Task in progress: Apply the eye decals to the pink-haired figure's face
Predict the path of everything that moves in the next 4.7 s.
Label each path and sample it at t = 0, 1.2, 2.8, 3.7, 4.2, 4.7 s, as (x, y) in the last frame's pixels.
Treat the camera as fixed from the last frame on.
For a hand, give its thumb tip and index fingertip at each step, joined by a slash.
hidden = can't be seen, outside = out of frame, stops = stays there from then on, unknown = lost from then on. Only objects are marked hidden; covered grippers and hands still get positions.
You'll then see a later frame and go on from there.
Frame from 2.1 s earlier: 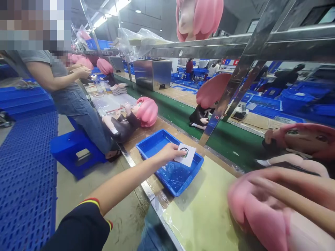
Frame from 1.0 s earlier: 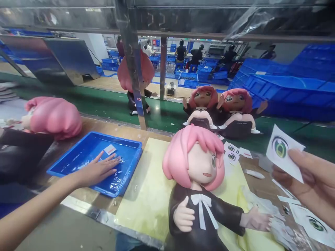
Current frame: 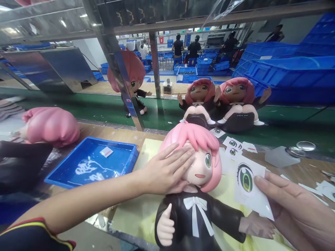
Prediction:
pink-haired figure in black dress: (194, 195) (191, 194) (193, 194) (193, 193) (192, 199) (202, 201)
green eye decal sheet: (252, 185) (195, 171) (197, 166) (195, 165) (266, 179) outside
left hand: (189, 182)/(194, 158) (184, 161)/(181, 156) (190, 167)/(191, 145) (188, 166)/(190, 145) (188, 168)/(190, 144) (154, 187)/(176, 194)
right hand: (249, 178)/(239, 183) (198, 165)/(206, 167) (198, 153)/(202, 164) unknown

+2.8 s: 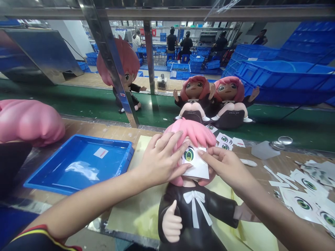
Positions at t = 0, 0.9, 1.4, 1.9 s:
pink-haired figure in black dress: (193, 188) (192, 188) (192, 193) (204, 196)
green eye decal sheet: (195, 162) (194, 161) (259, 170) outside
left hand: (189, 163)/(190, 141) (187, 162)/(188, 141) (187, 164)/(189, 141) (157, 185)/(179, 190)

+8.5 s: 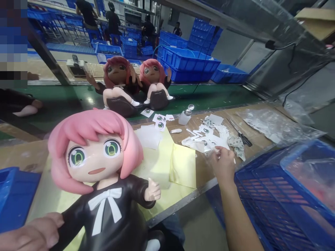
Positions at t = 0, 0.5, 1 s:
pink-haired figure in black dress: hidden (98, 197) (56, 218)
folded yellow cloth: (183, 166) (186, 171) (142, 143)
right hand: (211, 150)/(216, 149) (191, 157)/(194, 159) (138, 152)/(140, 131)

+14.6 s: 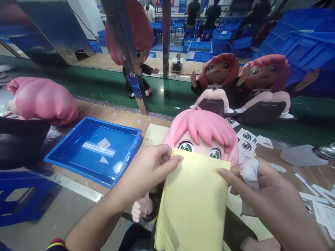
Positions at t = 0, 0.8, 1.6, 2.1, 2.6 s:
folded yellow cloth: (195, 206) (199, 194) (199, 189) (199, 189) (197, 186)
crumpled white tissue: (250, 171) (248, 166) (247, 163) (247, 162) hidden
left hand: (182, 155)/(165, 167) (179, 150)/(165, 163) (178, 148)/(166, 160) stops
right hand: (221, 171)/(237, 181) (224, 161)/(238, 175) (225, 158)/(244, 177) (224, 156)/(239, 172) unknown

